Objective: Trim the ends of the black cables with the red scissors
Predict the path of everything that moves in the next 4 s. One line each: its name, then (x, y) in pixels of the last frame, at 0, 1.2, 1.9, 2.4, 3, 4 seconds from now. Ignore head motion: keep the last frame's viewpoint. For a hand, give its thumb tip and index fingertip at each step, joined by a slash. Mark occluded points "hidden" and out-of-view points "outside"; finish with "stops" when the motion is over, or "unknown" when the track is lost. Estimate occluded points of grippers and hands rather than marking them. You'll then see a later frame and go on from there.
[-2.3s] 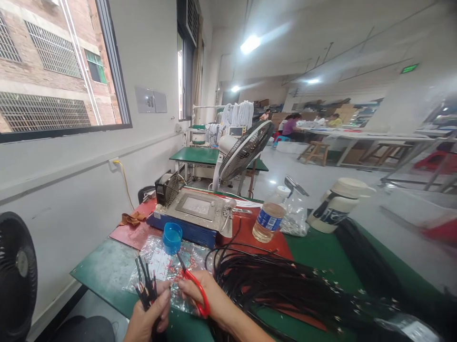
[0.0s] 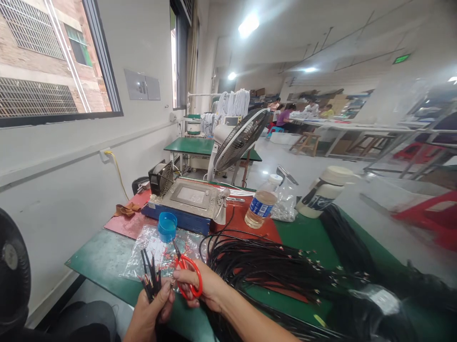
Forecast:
red scissors: (186, 270) (185, 269) (186, 270) (164, 308) (208, 198) (176, 221)
bundle of black cables: (153, 287) (149, 287) (148, 285) (133, 283) (113, 281) (130, 270)
single black cable: hidden hidden hidden (159, 301) (207, 223) (176, 256)
left hand: (170, 281)/(172, 300) (166, 279)/(169, 291) (164, 277)/(165, 281) unknown
right hand: (172, 274)/(182, 281) (174, 271)/(178, 279) (168, 275)/(177, 280) (166, 307)/(166, 308) (193, 194)/(194, 192) (173, 218)/(176, 225)

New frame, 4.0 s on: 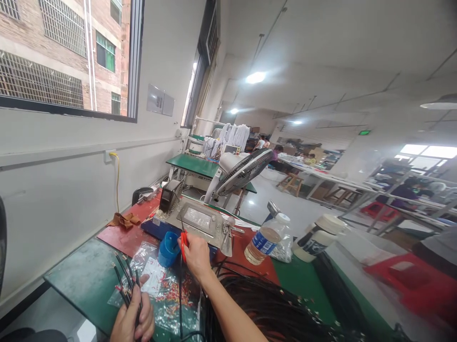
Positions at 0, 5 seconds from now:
red scissors: (184, 243) (202, 214)
single black cable: (181, 285) (202, 248)
right hand: (182, 239)/(183, 247) (195, 213)/(193, 215)

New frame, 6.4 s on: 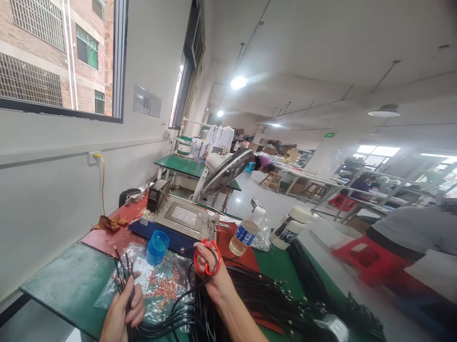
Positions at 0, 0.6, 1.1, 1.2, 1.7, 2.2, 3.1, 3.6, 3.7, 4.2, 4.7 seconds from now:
red scissors: (209, 256) (281, 285) (171, 294) (173, 293) (181, 282) (183, 281) (172, 307) (173, 305) (173, 304) (173, 304) (174, 299)
bundle of black cables: (126, 285) (119, 307) (137, 317) (138, 317) (141, 300) (140, 303) (122, 304) (126, 303) (127, 302) (127, 301) (130, 305)
left hand: (136, 277)/(142, 276) (135, 288)/(135, 284) (165, 310)/(158, 314) (163, 310)/(157, 316) (169, 295)/(161, 291) (160, 289)/(158, 313) (145, 286)/(144, 288) (151, 287)/(147, 292) (151, 287)/(147, 291) (153, 285)/(147, 290) (154, 291)/(150, 288)
right hand: (201, 244)/(196, 245) (279, 282)/(281, 293) (151, 304)/(155, 305) (154, 306)/(160, 308) (167, 294)/(167, 292) (168, 282)/(167, 289) (160, 317)/(175, 311) (160, 313)/(181, 312) (161, 313)/(181, 312) (162, 318)/(181, 308) (162, 310)/(185, 304)

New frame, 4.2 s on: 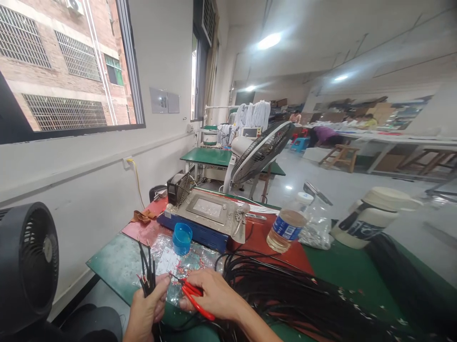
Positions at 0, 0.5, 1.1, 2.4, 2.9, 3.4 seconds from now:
red scissors: (191, 294) (193, 289) (198, 275) (186, 284) (187, 286) (199, 277)
bundle of black cables: (149, 284) (151, 287) (158, 293) (142, 291) (144, 294) (162, 296)
left hand: (170, 274)/(169, 277) (170, 279)/(171, 276) (178, 285)/(176, 282) (165, 279)/(163, 281) (166, 281)/(166, 280) (183, 291)/(182, 288)
right hand: (180, 305)/(200, 299) (181, 298)/(205, 296) (183, 277)/(195, 284) (182, 284)/(191, 280) (189, 275)/(193, 286) (184, 279)/(189, 284)

